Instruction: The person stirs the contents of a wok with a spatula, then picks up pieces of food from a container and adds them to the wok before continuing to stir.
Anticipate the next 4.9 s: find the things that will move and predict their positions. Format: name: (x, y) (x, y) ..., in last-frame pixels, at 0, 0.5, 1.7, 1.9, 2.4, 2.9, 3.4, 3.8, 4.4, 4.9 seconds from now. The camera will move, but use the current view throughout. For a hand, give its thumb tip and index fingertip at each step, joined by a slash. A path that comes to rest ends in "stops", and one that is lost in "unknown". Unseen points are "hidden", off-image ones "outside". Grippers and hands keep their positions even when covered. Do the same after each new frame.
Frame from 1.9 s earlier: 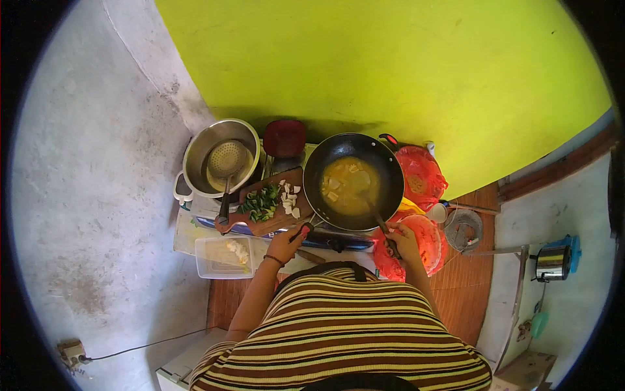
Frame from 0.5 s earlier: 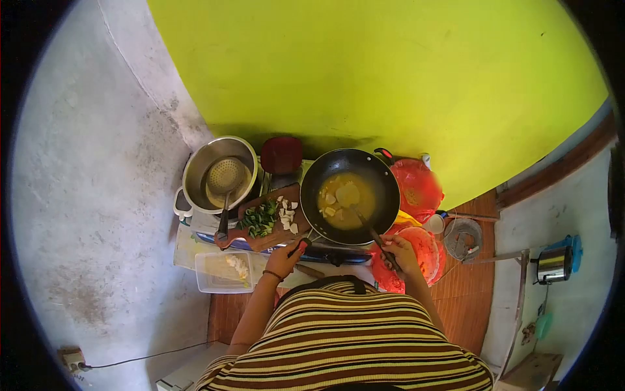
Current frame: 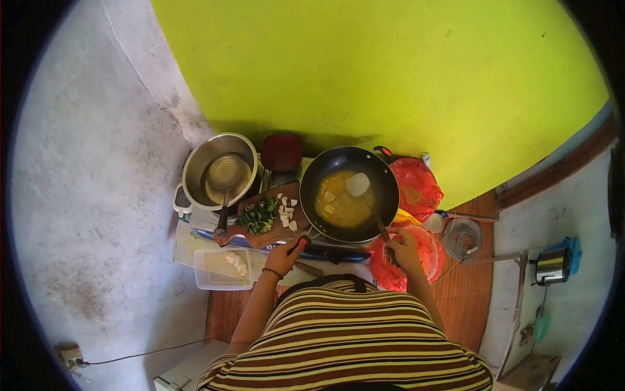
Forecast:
metal spatula with dark handle: (376, 218) (372, 230) (374, 232) (370, 224) (374, 227) (372, 229) (370, 223) (373, 233) (368, 220) (374, 231)

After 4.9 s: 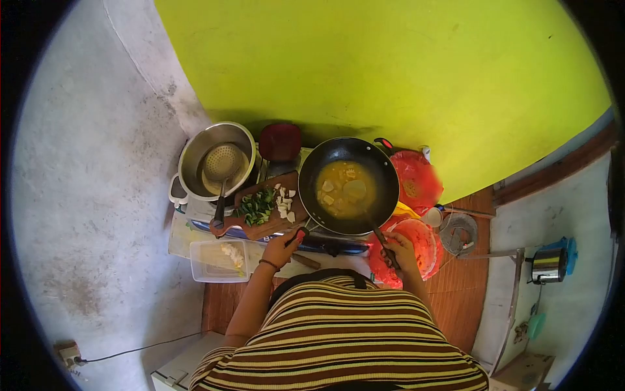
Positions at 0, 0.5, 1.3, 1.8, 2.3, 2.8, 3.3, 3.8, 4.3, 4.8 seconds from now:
metal spatula with dark handle: (374, 224) (364, 211) (373, 219) (371, 218) (362, 226) (387, 209) (361, 204) (373, 205) (365, 210) (381, 219)
right hand: (386, 243)/(383, 233) (377, 236)/(376, 224) (386, 237)/(382, 228) (382, 240)/(380, 229) (373, 254)/(373, 240) (391, 229)/(393, 218) (377, 223)/(374, 214) (379, 223)/(380, 214) (380, 232)/(378, 221) (390, 241)/(388, 231)

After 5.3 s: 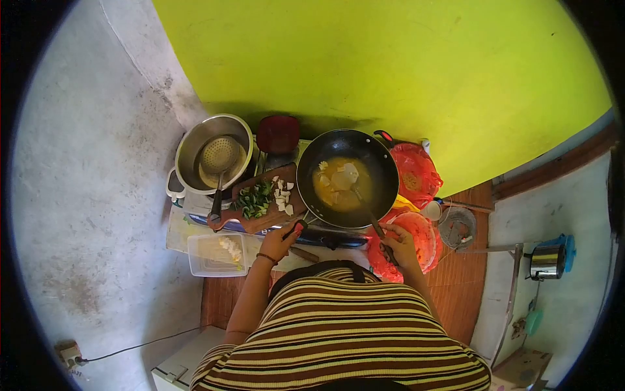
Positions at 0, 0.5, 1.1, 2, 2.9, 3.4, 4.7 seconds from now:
metal spatula with dark handle: (370, 212) (366, 214) (360, 195) (359, 189) (376, 220) (385, 204) (381, 211)
right hand: (383, 239)/(381, 225) (384, 245)/(381, 231) (371, 232)/(371, 216) (372, 220)/(370, 203) (402, 251)/(397, 235) (398, 234)/(395, 218) (394, 232)/(391, 222)

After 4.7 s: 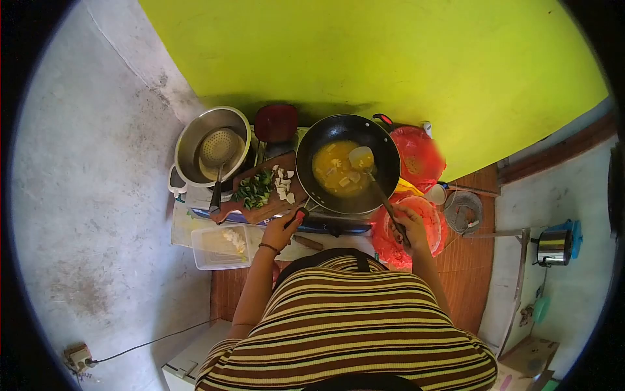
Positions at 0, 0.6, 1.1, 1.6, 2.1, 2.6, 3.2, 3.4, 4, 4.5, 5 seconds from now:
metal spatula with dark handle: (382, 195) (386, 194) (378, 196) (383, 191) (370, 190) (376, 188) (374, 189) (368, 183) (372, 184) (363, 178) (362, 174)
right hand: (397, 217)/(393, 206) (395, 217)/(393, 206) (392, 216)/(388, 206) (390, 211)/(390, 201) (384, 212)/(381, 200) (386, 206)/(385, 196) (387, 203)/(384, 193) (379, 198)/(377, 189) (379, 199)/(378, 192) (373, 194)/(371, 185) (375, 204)/(375, 187)

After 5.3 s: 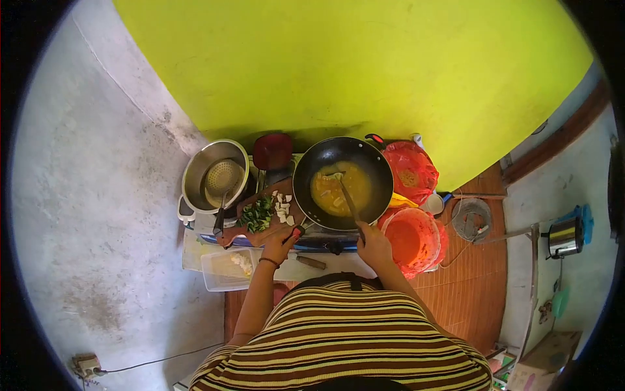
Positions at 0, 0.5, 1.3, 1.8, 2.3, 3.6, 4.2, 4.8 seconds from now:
metal spatula with dark handle: (350, 204) (367, 205) (373, 225) (368, 233) (378, 222) (370, 225) (376, 212) (380, 208)
left hand: (296, 237)/(295, 235) (299, 239)/(297, 233) (304, 242)/(304, 236) stops
right hand: (362, 239)/(361, 222) (378, 240)/(380, 224) (390, 246)/(387, 234) (390, 253)/(385, 242) (397, 248)/(394, 236) (395, 246)/(389, 234) (396, 241)/(393, 228) (396, 239)/(395, 224)

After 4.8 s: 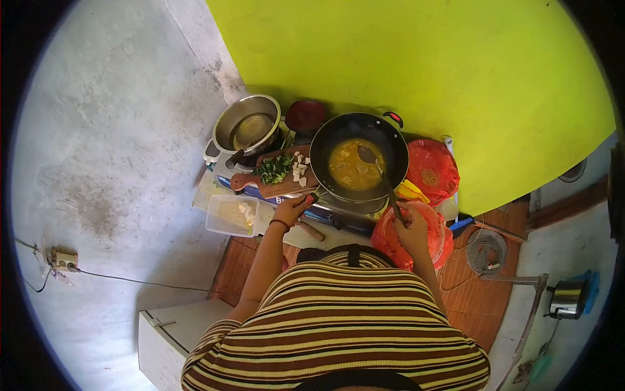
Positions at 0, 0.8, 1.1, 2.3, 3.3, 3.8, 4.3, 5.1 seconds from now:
metal spatula with dark handle: (388, 185) (395, 180) (394, 180) (394, 181) (380, 182) (382, 172) (390, 176) (361, 168)
right hand: (396, 222)/(399, 206) (402, 220)/(405, 204) (402, 220)/(405, 203) (400, 198)/(399, 187) (382, 197)/(384, 188) (382, 196)/(385, 186) (387, 194)/(392, 186) (371, 185)/(371, 177)

